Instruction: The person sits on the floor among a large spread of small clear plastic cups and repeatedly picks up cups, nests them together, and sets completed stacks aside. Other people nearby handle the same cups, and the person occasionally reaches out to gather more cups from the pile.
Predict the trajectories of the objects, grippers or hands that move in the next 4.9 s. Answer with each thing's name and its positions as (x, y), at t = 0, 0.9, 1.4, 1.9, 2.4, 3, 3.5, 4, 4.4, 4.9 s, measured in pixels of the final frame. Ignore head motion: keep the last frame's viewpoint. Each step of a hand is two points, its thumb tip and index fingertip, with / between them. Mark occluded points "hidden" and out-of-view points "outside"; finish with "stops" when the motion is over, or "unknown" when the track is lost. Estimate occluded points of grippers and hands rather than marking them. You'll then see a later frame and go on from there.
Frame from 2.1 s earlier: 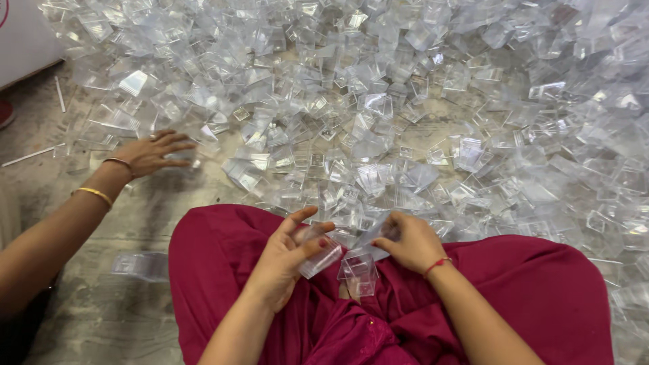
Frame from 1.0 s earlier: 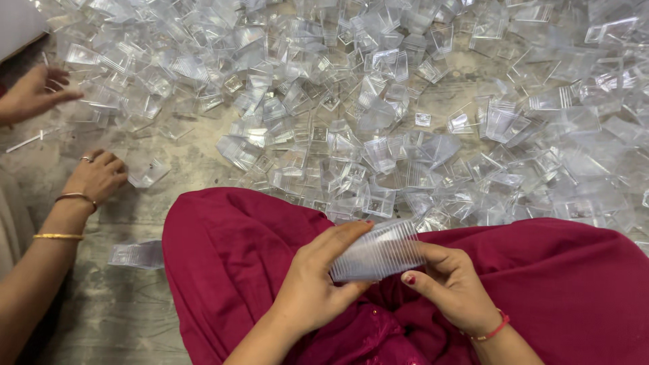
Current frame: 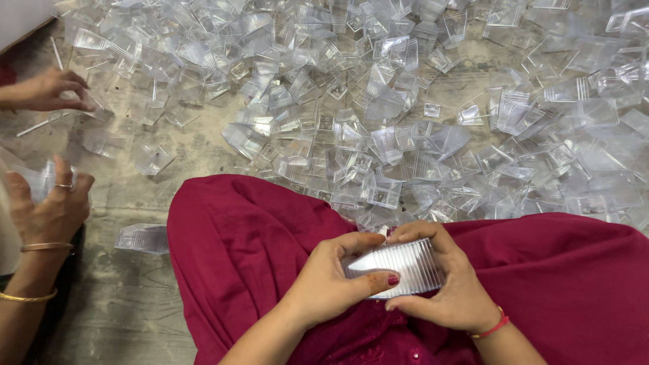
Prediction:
stack of clear plastic cups: (393, 269) (398, 271) (390, 283) (390, 282) (390, 281) (386, 286) (379, 289) (378, 288) (375, 288) (383, 284)
left hand: (392, 281)/(386, 241) (376, 284)/(380, 255) (378, 285)/(381, 263) (365, 283)/(373, 256) (370, 279)/(377, 253) (380, 281)/(379, 259) (374, 284)/(373, 259) (373, 283)/(369, 259) (376, 283)/(369, 260) (366, 282)/(363, 252)
right hand: (390, 306)/(400, 237) (405, 304)/(406, 244) (392, 313)/(389, 257) (393, 314)/(392, 258) (391, 313)/(392, 255) (385, 317)/(385, 259) (384, 322)/(376, 264) (378, 321)/(375, 265) (374, 325)/(371, 263) (386, 318)/(384, 260)

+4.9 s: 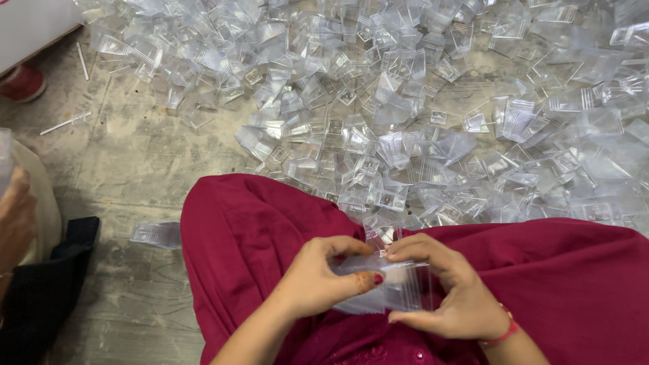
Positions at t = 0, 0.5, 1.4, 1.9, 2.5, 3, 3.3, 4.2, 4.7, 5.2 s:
stack of clear plastic cups: (390, 285) (454, 242) (446, 238) (403, 265) (386, 287) (384, 284) (385, 287) (358, 314) (336, 275) (333, 278)
short stack of clear plastic cups: (350, 289) (146, 284) (152, 297) stops
stack of clear plastic cups: (157, 234) (157, 234) (156, 234) (142, 238) stops
clear plastic cup: (383, 230) (383, 230) (383, 230) (383, 230) (383, 230) (383, 230) (383, 230) (383, 230) (416, 222) hidden
left hand: (374, 283)/(370, 254) (161, 273)/(162, 252) (164, 230)/(137, 224) (338, 260)/(340, 222) (382, 294)/(384, 260) (375, 290)/(380, 258) (384, 299)/(384, 260) (373, 305)/(392, 287) (345, 266)/(348, 227) (334, 258)/(348, 249)
right hand: (393, 319)/(392, 261) (476, 255)/(454, 207) (450, 255)/(449, 205) (397, 296)/(400, 232) (396, 313)/(384, 256) (392, 317)/(386, 257) (391, 323)/(385, 268) (387, 342)/(396, 228) (421, 248)/(419, 241) (407, 190)/(416, 183)

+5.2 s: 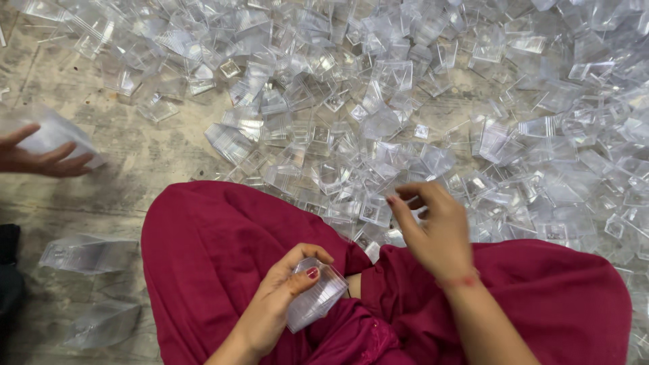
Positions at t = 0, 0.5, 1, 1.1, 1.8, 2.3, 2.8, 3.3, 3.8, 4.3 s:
stack of clear plastic cups: (314, 294) (323, 285) (323, 278) (341, 299) (326, 276) (338, 287) (183, 308) (155, 298) (130, 289) (130, 289)
clear plastic cup: hidden (398, 192) (347, 251) (348, 286) hidden hidden hidden hidden hidden hidden
clear plastic cup: hidden hidden hidden hidden (380, 218) (360, 274) hidden hidden hidden hidden
left hand: (318, 275)/(331, 265) (335, 276)/(337, 249) (341, 284)/(321, 226) (350, 290)/(344, 248) (342, 279)/(330, 232) (354, 305)/(343, 237) (186, 298)/(189, 270) (136, 287)/(131, 282) (120, 252)/(95, 236) (128, 260)/(73, 213)
right hand: (392, 204)/(399, 197) (396, 199)/(401, 196) (373, 249)/(363, 256) (364, 284)/(359, 297) (415, 234)/(394, 224) (406, 294)/(382, 276) (430, 255)/(418, 238) (431, 261)/(420, 239) (434, 235)/(422, 217) (390, 220)/(382, 194)

